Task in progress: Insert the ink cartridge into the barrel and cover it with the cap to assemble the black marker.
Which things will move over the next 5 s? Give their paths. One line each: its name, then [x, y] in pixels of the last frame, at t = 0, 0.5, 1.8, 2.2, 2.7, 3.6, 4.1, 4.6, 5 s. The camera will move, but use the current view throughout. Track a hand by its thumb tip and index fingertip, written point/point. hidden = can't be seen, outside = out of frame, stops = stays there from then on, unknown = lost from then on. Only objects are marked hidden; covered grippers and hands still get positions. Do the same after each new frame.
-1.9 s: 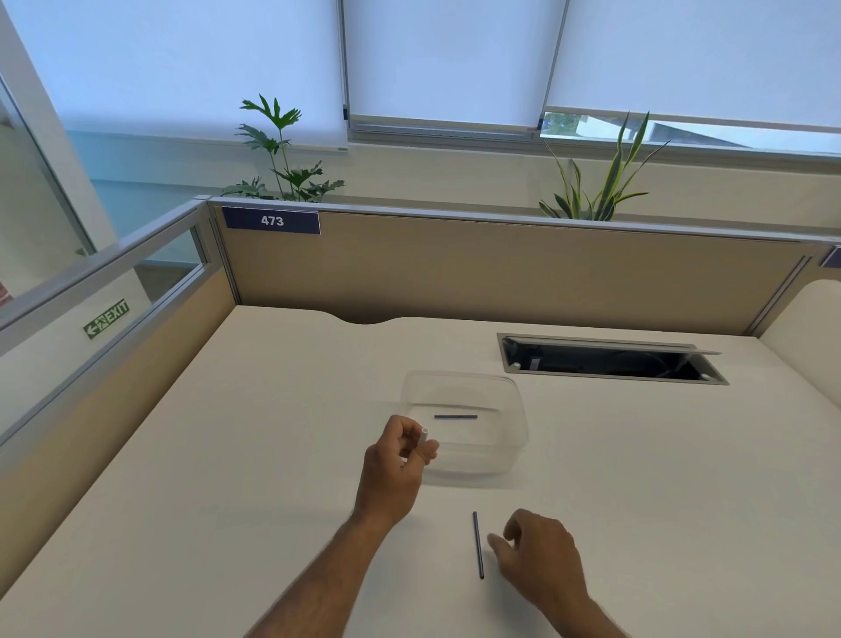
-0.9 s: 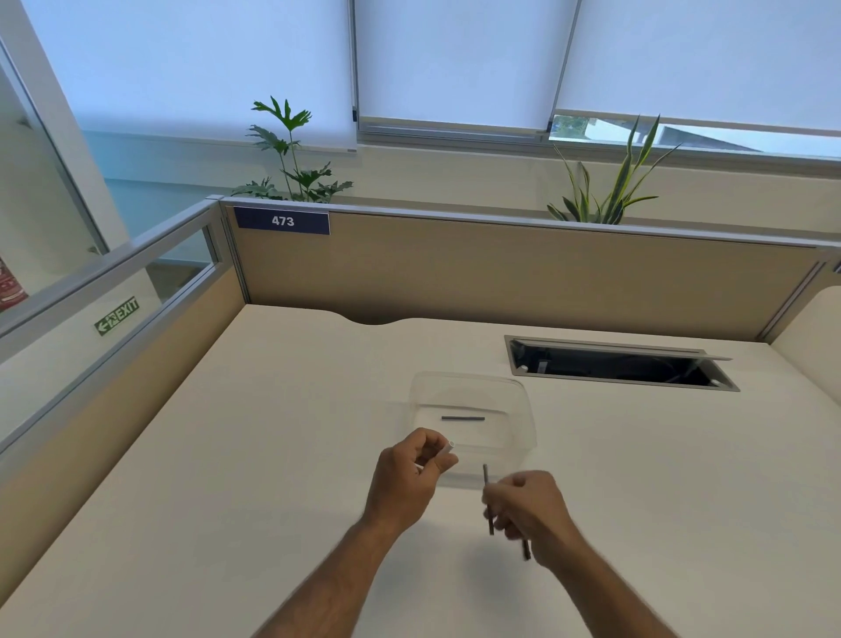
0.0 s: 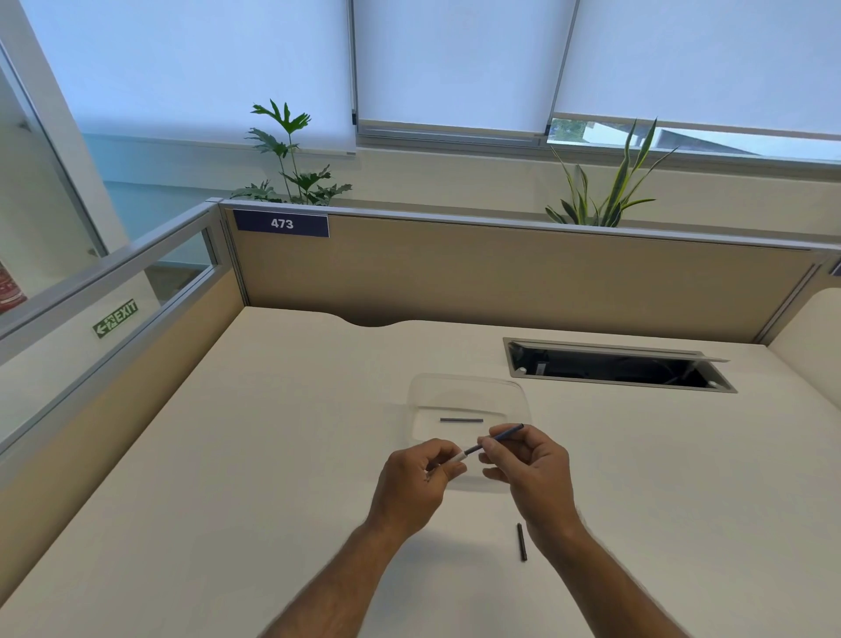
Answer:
white marker barrel with black end: [451, 462] [456, 462] [433, 471] [427, 478] [424, 486] [424, 489] stops
short black marker cap: [522, 542] [522, 542] [516, 537] [509, 494] [499, 484] stops
left hand: [463, 463]/[461, 456] [467, 461]/[465, 453] [456, 465]/[458, 453] [458, 468]/[464, 466] [467, 480]/[481, 470] [466, 483]/[482, 476] [462, 486]/[482, 478] [458, 485]/[483, 473] [466, 486]/[486, 473]
right hand: [487, 443]/[489, 435] [478, 449]/[479, 443] [527, 565]/[538, 570] [509, 515]/[517, 506] [500, 498]/[504, 487] [499, 500]/[502, 489] stops

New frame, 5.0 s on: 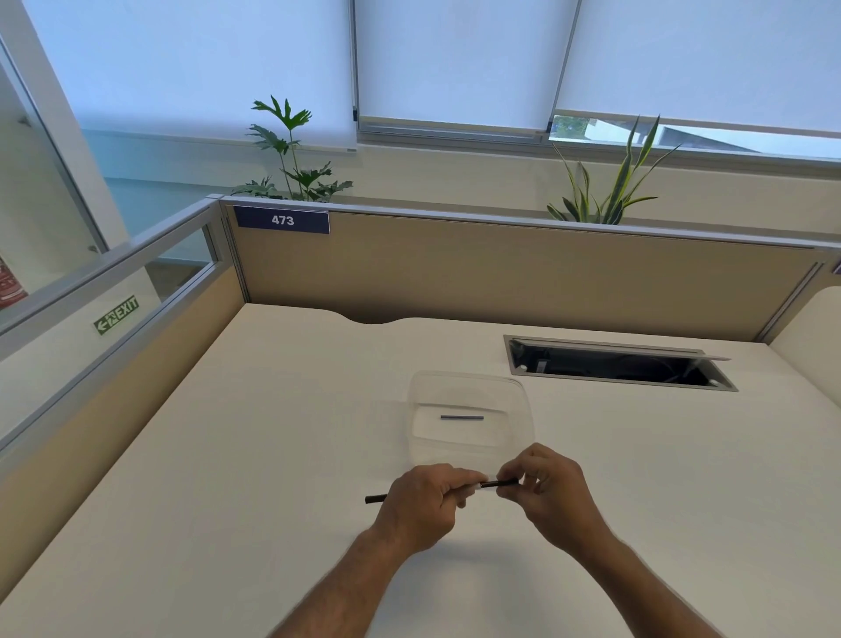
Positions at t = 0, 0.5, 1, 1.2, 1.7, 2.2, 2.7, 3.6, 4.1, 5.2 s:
white marker barrel with black end: [426, 492] [431, 495] [446, 503] [449, 506] [448, 500] [452, 497] [457, 504] [459, 501] [457, 495] [456, 493]
left hand: [466, 483]/[486, 471] [476, 483]/[483, 490] [476, 496]/[475, 518] [480, 499]/[484, 514] [484, 492]/[489, 499] [488, 491]/[482, 504] [486, 493]/[486, 514] [491, 492]/[489, 517] [497, 501]/[493, 491] [494, 505]/[491, 494]
right hand: [499, 493]/[498, 481] [485, 497]/[481, 485] [483, 505]/[484, 504] [490, 502]/[495, 514] [491, 494]/[495, 513] [503, 472]/[502, 513] [500, 488]/[511, 521] [504, 486]/[514, 510] [499, 475]/[516, 521] [500, 486]/[512, 524]

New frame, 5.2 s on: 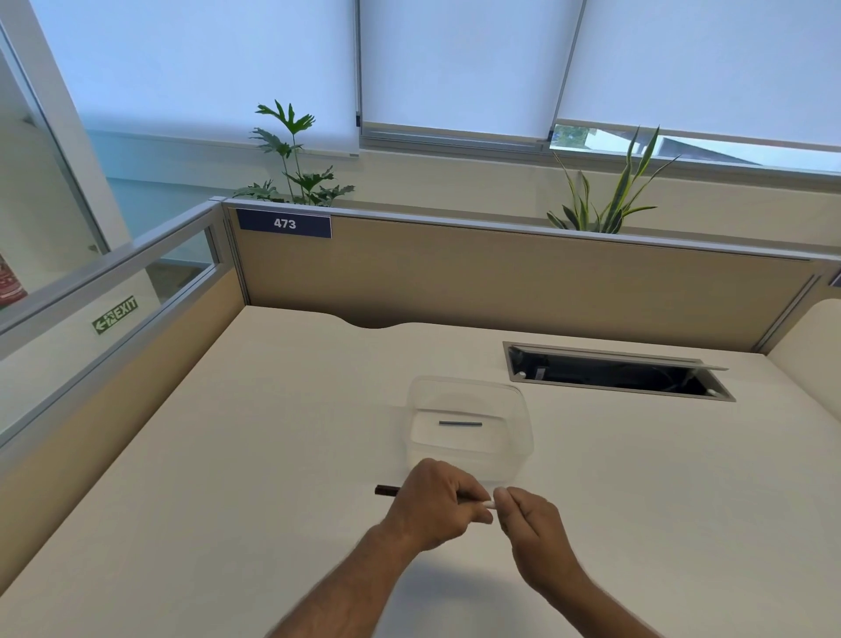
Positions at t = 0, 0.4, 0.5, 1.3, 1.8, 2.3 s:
white marker barrel with black end: [455, 500] [460, 493] [467, 498] [544, 500] [537, 497] [499, 505]
left hand: [492, 513]/[489, 501] [501, 496]/[488, 471] [503, 488]/[490, 444] [464, 557]/[415, 512] [462, 555]/[411, 506] [460, 554]/[410, 504]
right hand: [498, 493]/[510, 531] [492, 475]/[486, 499] [480, 481]/[475, 486] [552, 432]/[556, 485] [544, 437]/[552, 484] [490, 499]/[482, 493]

